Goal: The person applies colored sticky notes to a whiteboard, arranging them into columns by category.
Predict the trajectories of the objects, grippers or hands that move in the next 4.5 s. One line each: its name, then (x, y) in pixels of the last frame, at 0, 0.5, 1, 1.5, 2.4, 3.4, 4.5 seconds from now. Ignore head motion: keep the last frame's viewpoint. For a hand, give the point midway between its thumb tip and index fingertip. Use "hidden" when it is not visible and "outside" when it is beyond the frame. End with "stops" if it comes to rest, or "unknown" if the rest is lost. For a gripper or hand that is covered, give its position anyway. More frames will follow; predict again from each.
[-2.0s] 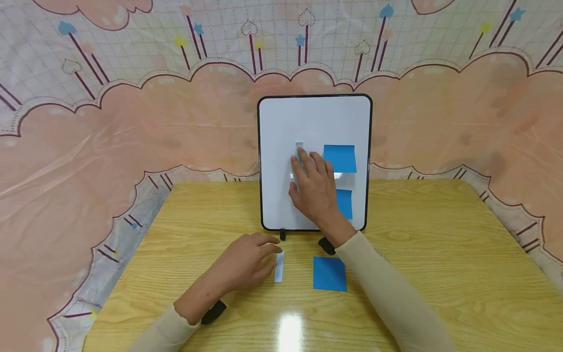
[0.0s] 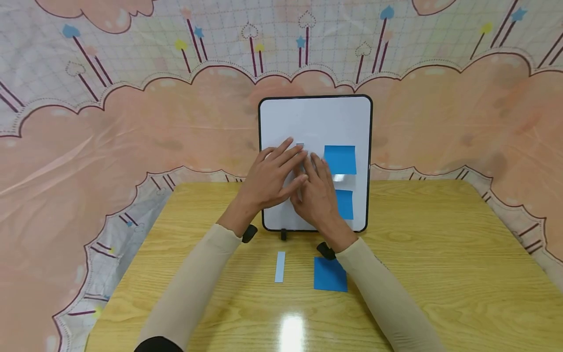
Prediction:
left hand: (300, 165) (304, 161) (303, 160) (299, 161) (298, 167) (283, 192) (276, 230)

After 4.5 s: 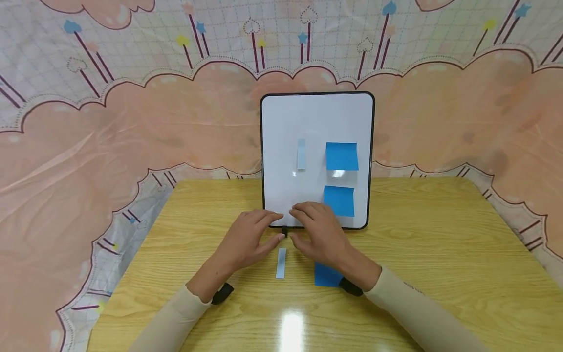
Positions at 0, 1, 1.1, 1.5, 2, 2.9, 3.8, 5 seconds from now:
left hand: (277, 226) (273, 256) (273, 259) (273, 265) (274, 266) (274, 265) (267, 266) (274, 276)
right hand: (284, 223) (279, 249) (279, 252) (279, 260) (276, 267) (275, 268) (276, 256) (277, 254)

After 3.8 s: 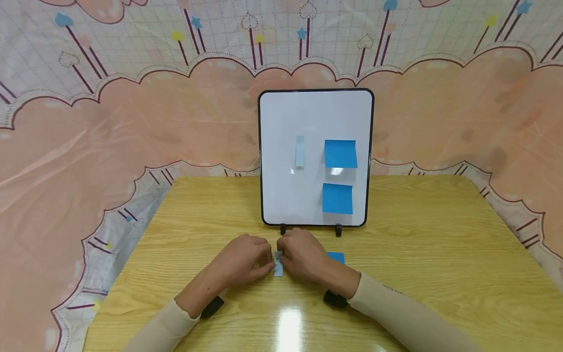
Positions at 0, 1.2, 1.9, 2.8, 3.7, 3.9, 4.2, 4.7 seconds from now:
narrow light blue sticky note: (278, 261) (281, 253) (279, 247) (279, 242) (286, 221) (287, 218) (286, 215) (289, 209)
left hand: (266, 265) (273, 275) stops
right hand: (275, 255) (276, 253) (273, 245) (273, 240) (280, 223) (281, 221) (283, 217) (286, 211)

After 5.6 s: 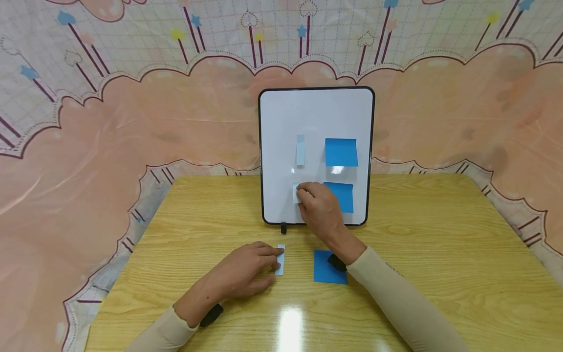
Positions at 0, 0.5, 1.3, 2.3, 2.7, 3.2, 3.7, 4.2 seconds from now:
left hand: (271, 272) (271, 272) (271, 274) (271, 274) (271, 274) (274, 258) (279, 234) (283, 217)
right hand: (292, 196) (293, 192) (292, 193) (289, 203) (290, 206) stops

